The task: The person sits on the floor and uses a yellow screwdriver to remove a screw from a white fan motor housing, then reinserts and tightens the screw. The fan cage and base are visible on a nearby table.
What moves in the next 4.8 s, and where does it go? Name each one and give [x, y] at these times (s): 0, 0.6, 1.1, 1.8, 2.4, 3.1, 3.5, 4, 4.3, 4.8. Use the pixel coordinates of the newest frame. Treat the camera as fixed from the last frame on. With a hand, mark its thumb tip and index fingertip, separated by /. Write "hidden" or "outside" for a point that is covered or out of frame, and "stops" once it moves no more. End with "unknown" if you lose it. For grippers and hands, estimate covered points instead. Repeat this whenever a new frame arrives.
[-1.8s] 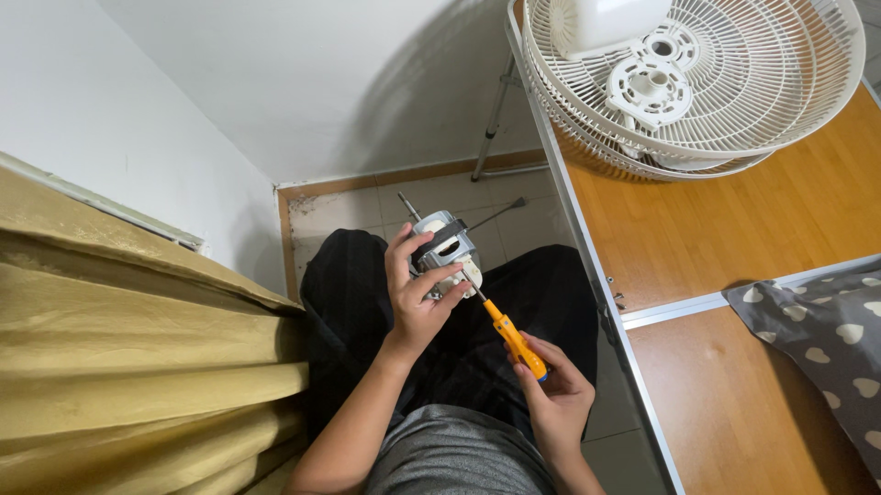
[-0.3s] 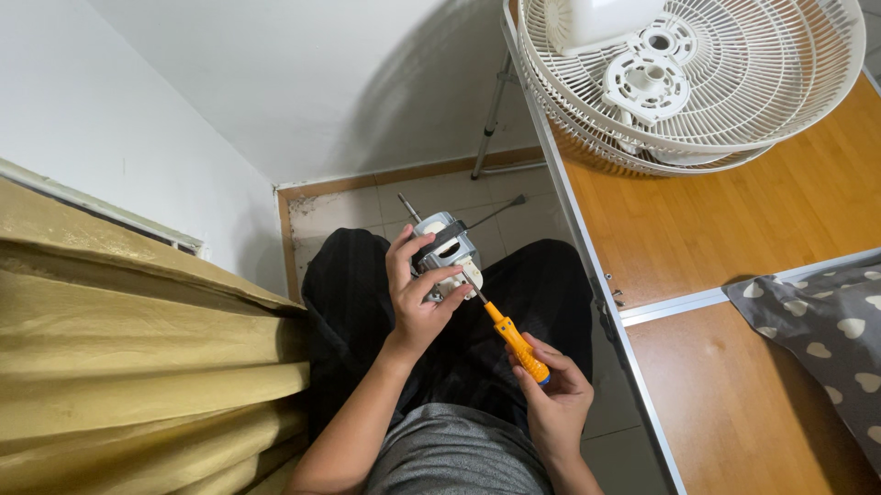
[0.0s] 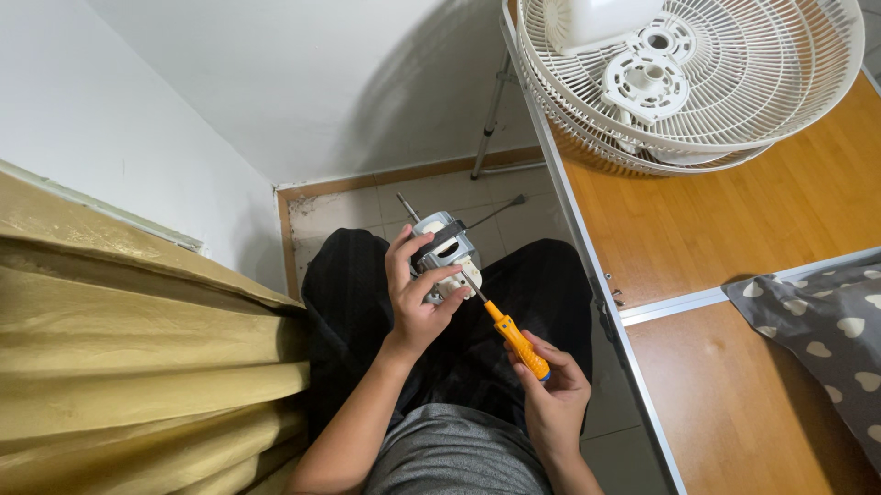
right hand: [519, 364]/[530, 347] [538, 358]/[538, 341] [529, 358]/[531, 342] [524, 366]/[529, 347] [520, 367]/[531, 347] [517, 365]/[525, 342] [520, 364]/[528, 342] [525, 362]/[536, 337] stops

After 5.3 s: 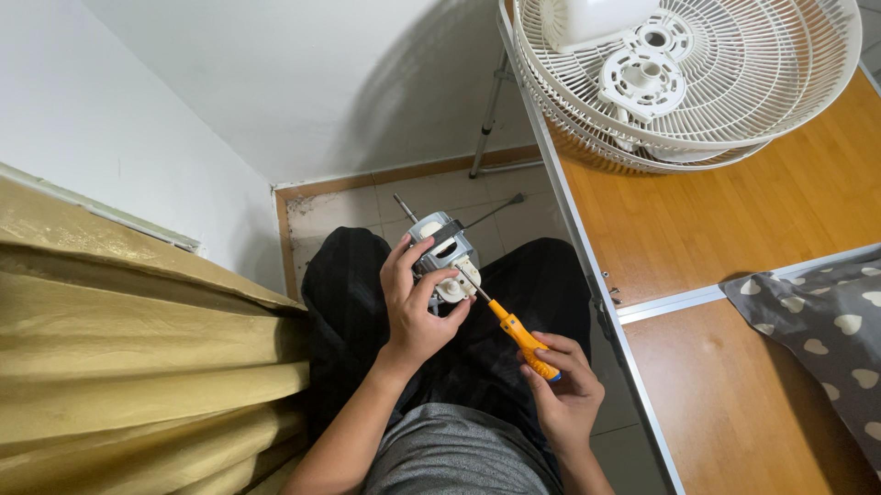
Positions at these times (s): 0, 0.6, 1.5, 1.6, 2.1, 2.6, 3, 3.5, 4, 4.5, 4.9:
yellow screwdriver: [512, 326] [515, 330] [522, 333] [523, 334] [525, 331] [527, 332] [523, 337] [524, 336] [529, 353] [508, 356] [513, 330]
small metal screw: [456, 267] [459, 268] [464, 270] [465, 271] [467, 270] [469, 271] [462, 287] [462, 287] [425, 267] [446, 278] [447, 275]
left hand: [471, 295]/[455, 278] [473, 296]/[457, 280] [477, 303]/[464, 280] [477, 303]/[464, 281] [477, 304]/[466, 280] [482, 313]/[468, 282] [465, 290]/[468, 279] [460, 287]/[462, 279] [422, 272]/[422, 254] [440, 284]/[438, 275] [438, 280]/[441, 261]
right hand: [526, 365]/[531, 350] [529, 371]/[535, 354] [533, 372]/[542, 358] [533, 374]/[543, 358] [536, 374]/[547, 358] [540, 374]/[551, 358] [540, 374]/[553, 357] [545, 376]/[558, 354] [562, 362]/[573, 333] [532, 332]/[545, 305] [520, 298]/[505, 286]

